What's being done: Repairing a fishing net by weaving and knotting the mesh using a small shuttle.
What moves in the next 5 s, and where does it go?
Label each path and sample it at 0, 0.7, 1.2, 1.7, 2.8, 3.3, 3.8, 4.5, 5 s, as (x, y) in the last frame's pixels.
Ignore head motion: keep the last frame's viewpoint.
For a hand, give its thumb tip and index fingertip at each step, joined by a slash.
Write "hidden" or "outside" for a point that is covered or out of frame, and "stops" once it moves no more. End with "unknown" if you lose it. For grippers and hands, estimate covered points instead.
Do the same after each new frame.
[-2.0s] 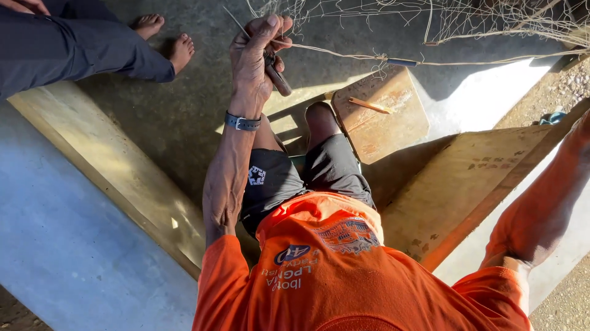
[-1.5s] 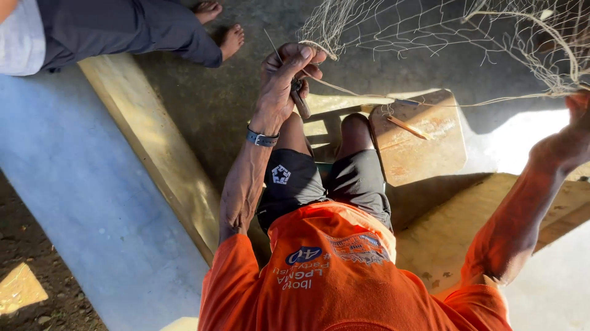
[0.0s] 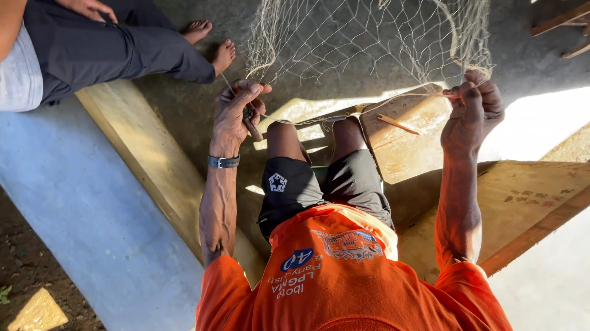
white fishing net: (369, 41) (354, 68) (288, 40) (251, 62) (239, 80) (266, 64) (230, 98) (220, 52) (368, 50)
small wooden-handled knife: (245, 112) (245, 119) (254, 147) (224, 165) (224, 143) (242, 141) (213, 157) (174, 193) (262, 107)
left hand: (259, 86)/(256, 92) (256, 91)/(254, 97) (269, 118)/(271, 119) (233, 141)/(237, 143) (227, 112)/(228, 117) (242, 110)/(246, 112) (209, 129)/(215, 134) (168, 164)/(173, 169) (272, 78)/(271, 82)
right hand: (467, 86)/(466, 80) (450, 77)/(449, 73) (363, 50)/(349, 47) (314, 71)/(293, 83) (307, 154)/(304, 144) (329, 139)/(329, 141) (272, 112)/(249, 130) (310, 55)/(298, 60) (459, 120)/(449, 112)

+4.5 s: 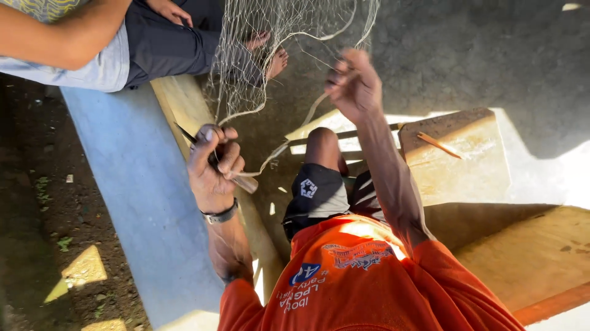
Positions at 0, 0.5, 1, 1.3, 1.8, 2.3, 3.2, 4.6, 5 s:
white fishing net: (277, 41) (417, 55) (453, 74) (508, 109) (533, 115) (547, 130) (561, 121) (469, 116) (456, 115)
small wooden-handled knife: (217, 160) (305, 101) (347, 95) (401, 139) (434, 156) (448, 162) (455, 155) (424, 145) (398, 134)
left hand: (216, 134)/(219, 138) (319, 75)/(318, 79) (366, 69)/(364, 72) (419, 140)/(417, 124) (457, 166)/(453, 168) (469, 180)/(473, 172) (482, 168)/(477, 169) (446, 153)/(443, 157) (417, 139)/(414, 145)
right hand: (358, 53)/(346, 58) (508, 136)/(498, 127) (525, 154)/(509, 128) (486, 154)/(473, 130) (539, 174)/(545, 153) (545, 201)/(554, 197) outside (506, 153)/(469, 125) (492, 154)/(494, 143)

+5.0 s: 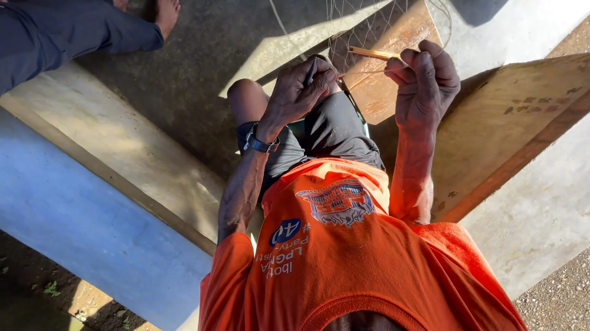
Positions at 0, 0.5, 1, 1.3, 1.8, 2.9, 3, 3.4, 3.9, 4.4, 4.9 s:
white fishing net: (369, 26) (373, 26) (389, 24) (390, 22) (374, 28) (370, 39) (373, 38) (372, 36) (367, 26) (362, 19) (400, 15)
small wooden-handled knife: (310, 75) (323, 74) (334, 69) (329, 69) (297, 78) (297, 94) (303, 92) (304, 83) (302, 82) (322, 85) (315, 77)
left hand: (333, 75)/(333, 81) (353, 80)/(355, 70) (370, 71)/(373, 67) (362, 71)/(365, 66) (323, 77)/(324, 81) (330, 97)/(332, 77) (339, 105)/(339, 68) (336, 82)/(335, 82) (329, 77)/(330, 74) (350, 84)/(350, 83) (340, 56)/(347, 56)
right hand: (420, 59)/(420, 44) (383, 69)/(385, 63) (404, 68)/(404, 71) (419, 59)/(418, 67) (427, 54)/(432, 57) (411, 55)/(410, 59) (405, 60)/(405, 64) (427, 62)/(425, 67) (388, 55)/(382, 54) (380, 63)/(378, 56) (415, 61)/(417, 55)

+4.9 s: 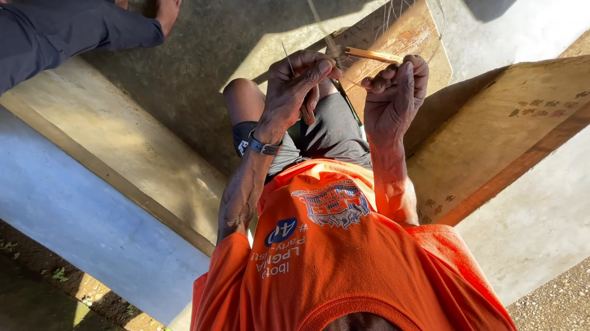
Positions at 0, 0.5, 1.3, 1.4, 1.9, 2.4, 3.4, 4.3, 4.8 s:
white fishing net: (387, 23) (385, 24) (365, 17) (366, 10) outside (411, 29) (382, 24) (364, 24) (367, 27)
small wooden-handled knife: (299, 85) (300, 76) (270, 71) (275, 69) (272, 69) (269, 105) (291, 78) (290, 78) (285, 84)
left hand: (324, 65)/(332, 64) (335, 71)/(336, 72) (308, 71)/(309, 73) (313, 75)/(318, 75) (311, 70)/(310, 74) (270, 105)/(276, 107) (306, 80)/(307, 70) (311, 77)/(314, 75) (309, 89)/(307, 77)
right hand: (405, 69)/(407, 63) (425, 65)/(426, 54) (362, 74)/(365, 71) (370, 67)/(370, 66) (403, 85)/(403, 80) (410, 67)/(406, 61) (374, 57)/(369, 52) (348, 64)/(351, 60) (361, 63)/(361, 58)

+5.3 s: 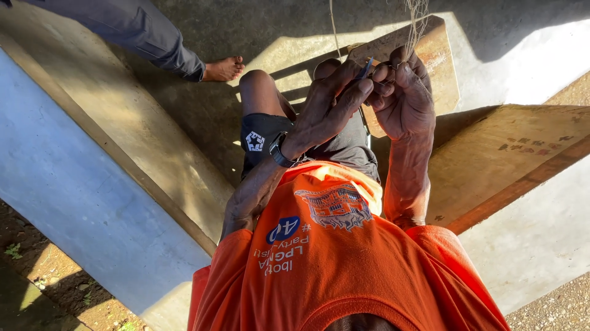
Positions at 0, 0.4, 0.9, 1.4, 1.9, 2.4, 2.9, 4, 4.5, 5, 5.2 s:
white fishing net: (417, 23) (407, 31) (406, 33) (412, 32) (399, 36) (414, 38) (408, 27) (389, 33) (389, 32) outside outside
small wooden-handled knife: (358, 77) (359, 87) (339, 111) (340, 97) (337, 91) (326, 102) (344, 87) (354, 90) (296, 90) (320, 48) (300, 57)
left hand: (365, 83)/(381, 71) (361, 81)/(361, 107) (354, 81)/(348, 122) (368, 88)/(368, 75) (358, 90)/(357, 96) (350, 93)/(349, 89) (352, 85)/(353, 81) (349, 89)/(343, 106) (324, 81)/(329, 70) (350, 4)/(356, 9) (330, 12)/(337, 19)
right hand: (400, 70)/(395, 65) (393, 74)/(389, 72) (395, 67)/(393, 65) (394, 68)/(394, 72) (387, 68)/(383, 69) (399, 62)/(397, 67) (393, 55)/(387, 56) (373, 64)/(370, 65) (361, 97)/(363, 100) (345, 112)/(349, 107) (343, 98)/(348, 96)

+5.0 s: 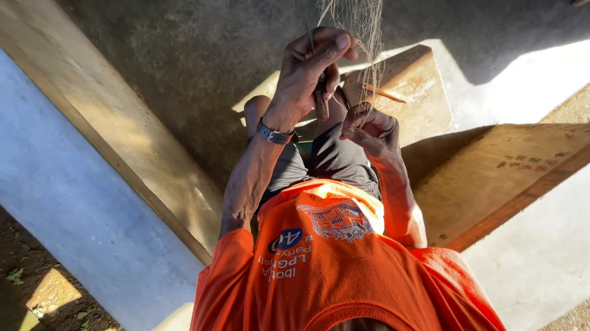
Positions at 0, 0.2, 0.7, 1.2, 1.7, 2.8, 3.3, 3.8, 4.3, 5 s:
white fishing net: (360, 32) (359, 30) (338, 17) outside outside (430, 59) (414, 61) (426, 62) (464, 53) (424, 40)
small wooden-handled knife: (320, 78) (302, 86) (293, 105) (236, 126) (287, 122) (381, 149) (392, 138) (403, 127) (413, 117) (371, 129)
left hand: (345, 42)/(350, 46) (328, 49)/(334, 54) (320, 71)/(323, 66) (251, 88)/(255, 87) (317, 102)/(320, 101) (412, 151)/(404, 138) (398, 143)/(398, 144) (399, 155)/(386, 172) (442, 126)/(452, 109) (403, 131)/(407, 130)
right hand: (344, 133)/(348, 129) (342, 121)/(347, 119) (331, 119)/(331, 111) (321, 61)/(313, 65) (339, 102)/(332, 88) (429, 130)/(431, 128) (409, 131)/(418, 126) (408, 138)/(417, 133) (453, 144)/(463, 140) (442, 139)/(432, 114)

